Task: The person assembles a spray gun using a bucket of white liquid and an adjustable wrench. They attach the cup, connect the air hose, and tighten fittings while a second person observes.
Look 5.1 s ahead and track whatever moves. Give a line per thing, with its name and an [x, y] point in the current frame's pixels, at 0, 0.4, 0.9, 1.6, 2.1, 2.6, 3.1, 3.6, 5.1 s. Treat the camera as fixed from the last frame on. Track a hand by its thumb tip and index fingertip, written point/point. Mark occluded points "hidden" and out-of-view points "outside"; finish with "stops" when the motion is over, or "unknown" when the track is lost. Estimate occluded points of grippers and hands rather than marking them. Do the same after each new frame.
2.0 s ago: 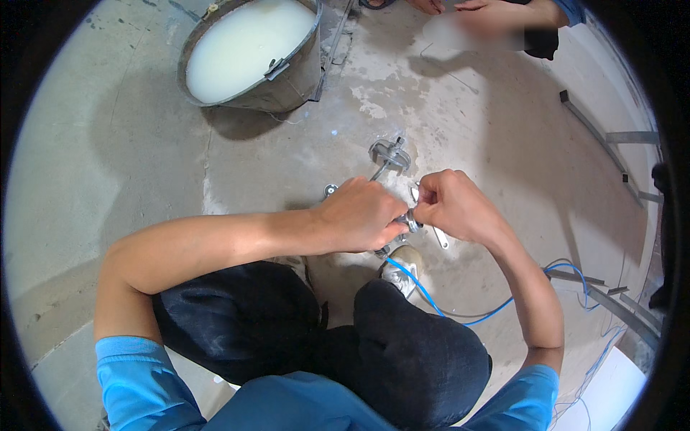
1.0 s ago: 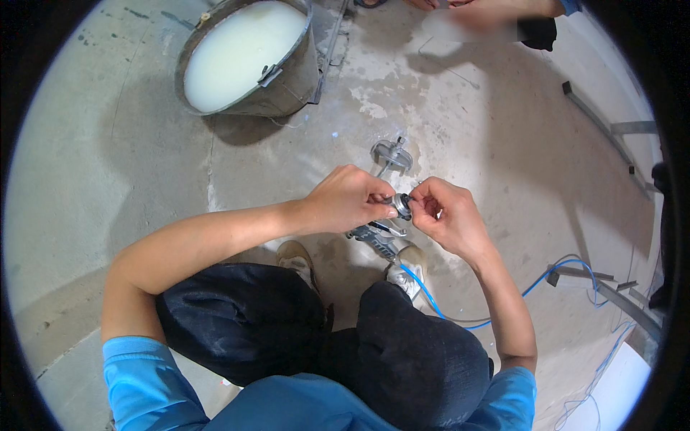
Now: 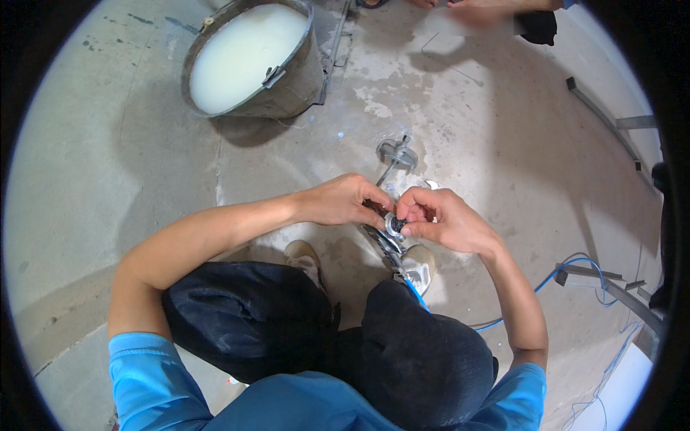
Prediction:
metal spray gun with blue air hose: [387, 236] [385, 234] [386, 225] [384, 221] [384, 208] [380, 207] [380, 205] [372, 196] [314, 174]
left hand: [377, 229]/[393, 217] [377, 223]/[392, 212] [378, 212]/[391, 203] [374, 204]/[389, 195] [369, 187]/[383, 178] [371, 185]/[383, 177] [365, 184]/[379, 174] [359, 173]/[373, 166] [313, 153]/[318, 166]
right hand: [403, 234]/[407, 222] [400, 226]/[405, 218] [401, 212]/[403, 208] [401, 198]/[403, 194] [403, 182]/[403, 179] [396, 174]/[402, 174] [417, 175]/[413, 170] [375, 210]/[368, 208] [313, 215]/[322, 192]

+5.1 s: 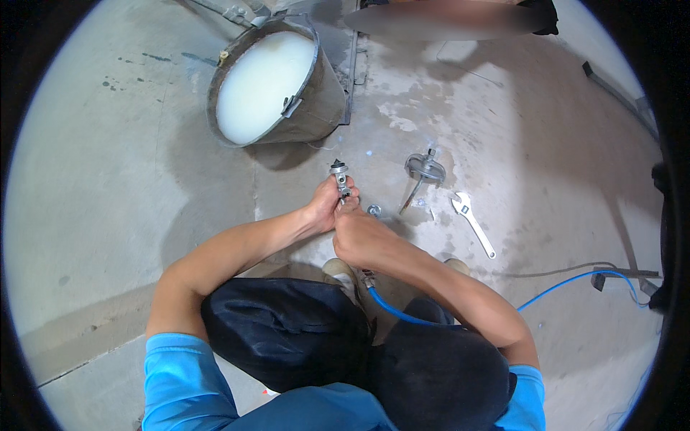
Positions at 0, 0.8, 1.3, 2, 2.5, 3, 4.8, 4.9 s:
metal spray gun with blue air hose: [344, 194] [343, 193] [342, 188] [342, 200] [342, 205] [344, 204] [424, 154] [430, 153]
left hand: [343, 174]/[348, 186] [345, 170]/[347, 183] [338, 164]/[347, 170] [337, 177]/[345, 184] [341, 184]/[347, 191] [342, 184]/[348, 190] [312, 111]/[355, 126] [310, 109]/[353, 123]
right hand: [344, 234]/[352, 212] [329, 236]/[343, 214] [338, 204]/[340, 175] [341, 222]/[342, 196] [344, 222]/[343, 197] [344, 220]/[346, 197] [413, 176]/[425, 198] [417, 178]/[429, 199]

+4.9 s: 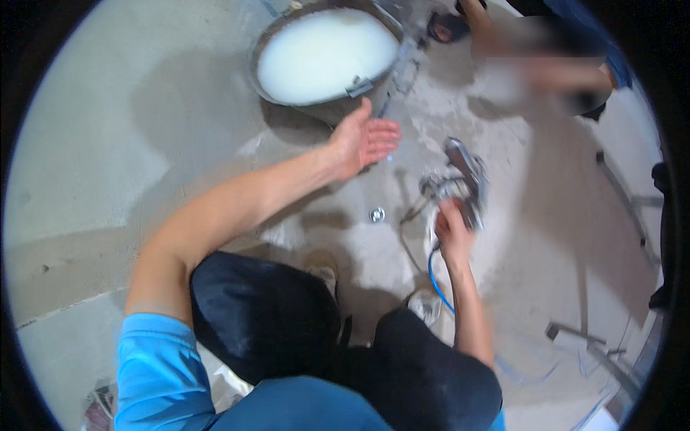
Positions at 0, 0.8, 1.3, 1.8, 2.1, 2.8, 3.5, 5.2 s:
metal spray gun with blue air hose: [465, 183] [491, 198] [437, 184] [399, 160] [386, 174] [374, 187] [371, 187] [594, 43]
left hand: [363, 96]/[397, 126] [369, 114]/[391, 147] [383, 111]/[396, 147] [379, 131]/[386, 144] [362, 137]/[370, 160] [352, 166]/[357, 189] [349, 172]/[355, 193] [420, 183]/[406, 176]
right hand: [446, 201]/[448, 223] [466, 199]/[465, 213] [423, 195]/[433, 198] [378, 227]/[385, 188] [360, 241]/[365, 198] [342, 249]/[356, 217] [349, 238]/[355, 208] unknown

